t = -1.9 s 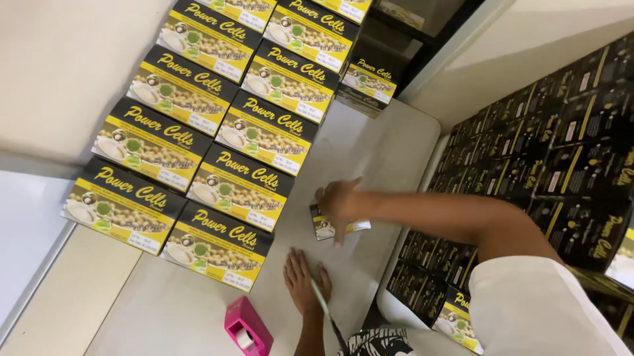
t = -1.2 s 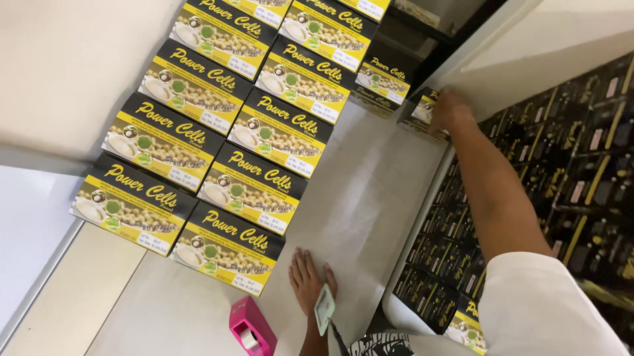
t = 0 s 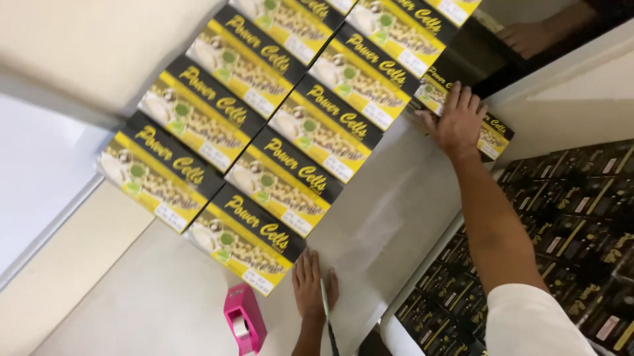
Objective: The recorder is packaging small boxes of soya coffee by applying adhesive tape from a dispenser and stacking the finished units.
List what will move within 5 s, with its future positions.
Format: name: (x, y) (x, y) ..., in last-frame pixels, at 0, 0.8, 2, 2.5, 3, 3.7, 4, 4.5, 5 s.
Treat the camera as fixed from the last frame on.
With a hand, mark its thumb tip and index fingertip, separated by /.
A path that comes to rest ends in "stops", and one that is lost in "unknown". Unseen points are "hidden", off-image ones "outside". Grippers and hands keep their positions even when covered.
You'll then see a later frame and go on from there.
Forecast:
pink tape dispenser: (244, 318) (244, 318) (244, 318) (244, 318) (244, 318) (324, 342) (338, 324) (337, 309) (341, 310)
yellow and black coffee box: (488, 134) (471, 115) stops
yellow and black coffee box: hidden outside outside outside outside (230, 354) (249, 344) (245, 349) (245, 349)
left hand: (330, 269)/(312, 250) (264, 282)/(203, 285) (324, 313)/(300, 265) outside outside outside/(228, 348) outside/(253, 334) (304, 320)/(310, 299) (351, 270)/(350, 261)
right hand: (418, 112)/(459, 82) outside/(363, 311) outside outside outside (285, 330)/(330, 321) (311, 319)/(338, 311) (336, 301)/(335, 302) (331, 320)/(331, 322)

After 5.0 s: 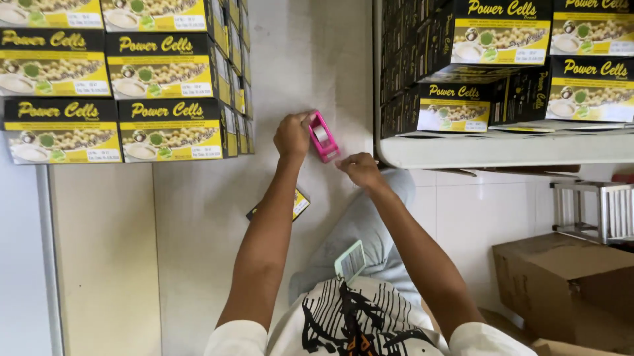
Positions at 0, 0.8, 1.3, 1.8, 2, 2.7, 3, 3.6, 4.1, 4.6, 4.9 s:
yellow and black coffee box: (285, 206) (282, 203) (287, 190) (288, 190) (288, 190) (290, 195) (288, 190) (334, 29) outside outside outside
left hand: (313, 113)/(311, 110) (283, 221)/(278, 201) (297, 209)/(291, 191) (299, 211)/(301, 196) (299, 210)/(301, 196) (302, 218)/(292, 196) (295, 207)/(272, 176) (324, 66)/outside (291, 26)/outside (280, 11)/outside (274, 9)/outside
right hand: (335, 162)/(339, 166) (322, 197)/(323, 200) (302, 211)/(304, 214) (302, 207)/(307, 211) (301, 207)/(307, 211) (313, 200)/(324, 196) (329, 203)/(336, 197) (365, 200)/(366, 198) (371, 200)/(371, 196) (371, 208)/(370, 202) (371, 206)/(371, 201)

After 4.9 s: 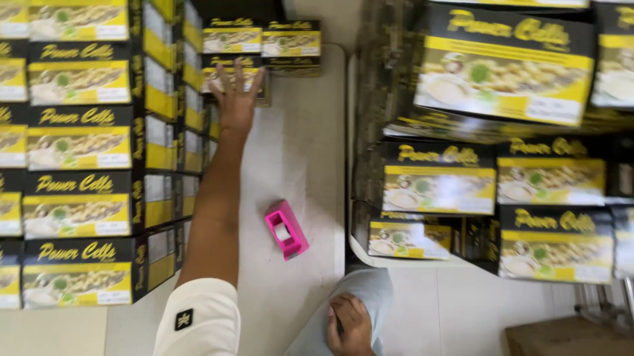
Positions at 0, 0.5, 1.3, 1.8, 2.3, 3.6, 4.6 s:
yellow and black coffee box: (409, 234) (409, 234) (409, 232) (299, 340) (270, 318) (270, 318) (269, 286)
left hand: (239, 97)/(262, 67) (366, 250)/(368, 246) (384, 239)/(425, 220) outside/(289, 337) (284, 310)/(276, 271) (280, 245)/(296, 211) (272, 311)/(265, 295)
right hand: (332, 310)/(332, 305) (330, 314)/(334, 307) (351, 333)/(350, 320) (356, 276)/(354, 270) (307, 235)/(311, 237) (315, 245)/(319, 241) (276, 313)/(298, 268)

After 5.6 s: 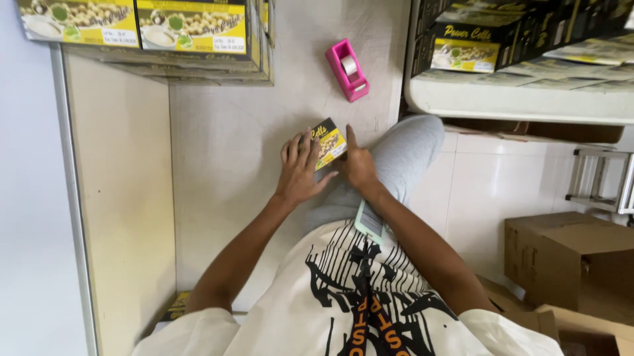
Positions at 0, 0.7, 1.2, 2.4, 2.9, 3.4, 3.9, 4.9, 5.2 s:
pink tape dispenser: (348, 70) (348, 70) (348, 70) (348, 70) (348, 70) (348, 70) (348, 70) (371, 105) (369, 104)
yellow and black coffee box: (321, 144) (363, 62) outside outside outside outside hidden hidden hidden
yellow and black coffee box: outside outside outside outside outside (631, 75) (584, 118) (323, 182) (323, 182)
left hand: (333, 172)/(316, 137) (360, 101)/(341, 38) outside outside outside (593, 90)/outside (535, 150)/outside (367, 83)/(372, 76) (359, 88)/(364, 85)
right hand: (336, 161)/(352, 123) (363, 172)/(369, 151) (364, 178)/(368, 168) (359, 177)/(361, 166) (364, 178)/(366, 163) (365, 177)/(367, 169) (407, 162)/(414, 151) (371, 106)/(376, 111) (373, 112)/(379, 117)

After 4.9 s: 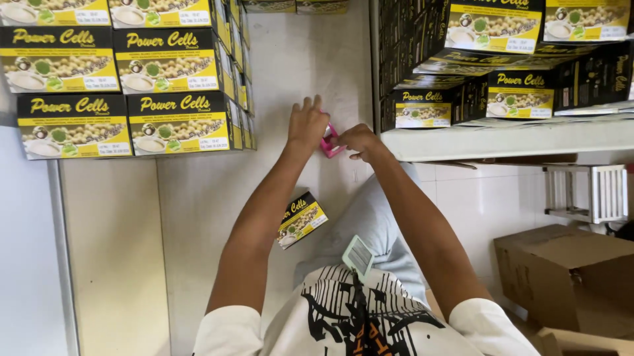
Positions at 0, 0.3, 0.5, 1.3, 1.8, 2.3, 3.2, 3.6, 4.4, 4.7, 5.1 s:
pink tape dispenser: (330, 140) (328, 139) (327, 136) (324, 122) stops
yellow and black coffee box: (299, 220) (299, 220) (299, 220) (301, 207) (308, 178) (306, 178) (305, 178) (295, 160) (291, 15) (279, 9) (274, 6)
left hand: (322, 121)/(326, 113) (316, 125)/(321, 122) (315, 122)/(320, 119) (296, 202)/(298, 186) (316, 198)/(315, 179) (312, 197)/(312, 178) (315, 201)/(310, 177) (302, 180)/(274, 138) (294, 35)/(325, 2) (299, 32)/(309, 14) (291, 33)/(303, 13)
right hand: (331, 140)/(337, 143) (334, 145)/(342, 149) (339, 155)/(342, 158) (340, 184)/(339, 184) (319, 204)/(334, 168) (317, 198)/(332, 160) (321, 192)/(336, 152) (330, 193)/(352, 157) (347, 180)/(354, 160) stops

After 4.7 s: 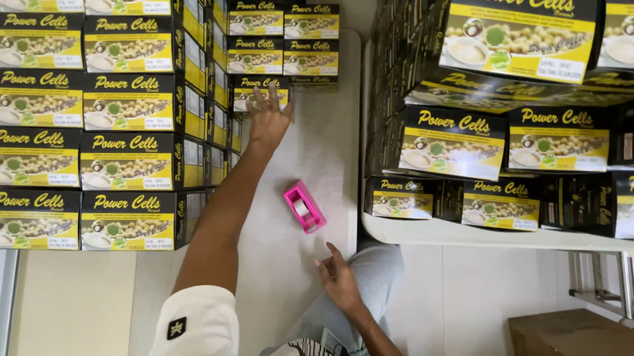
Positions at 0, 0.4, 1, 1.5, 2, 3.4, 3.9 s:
yellow and black coffee box: (402, 199) (402, 199) (402, 199) (403, 208) (371, 285) (281, 295) (281, 295)
left hand: (279, 114)/(290, 98) (273, 114)/(286, 96) (363, 186)/(340, 164) (388, 220)/(378, 174) (348, 290)/(348, 250) (302, 187)/(303, 181) (302, 182)/(299, 174)
right hand: (317, 264)/(327, 242) (320, 263)/(329, 243) (397, 231)/(413, 226) (401, 228)/(423, 217) (387, 295)/(403, 242) (316, 229)/(325, 231) (328, 229)/(331, 233)

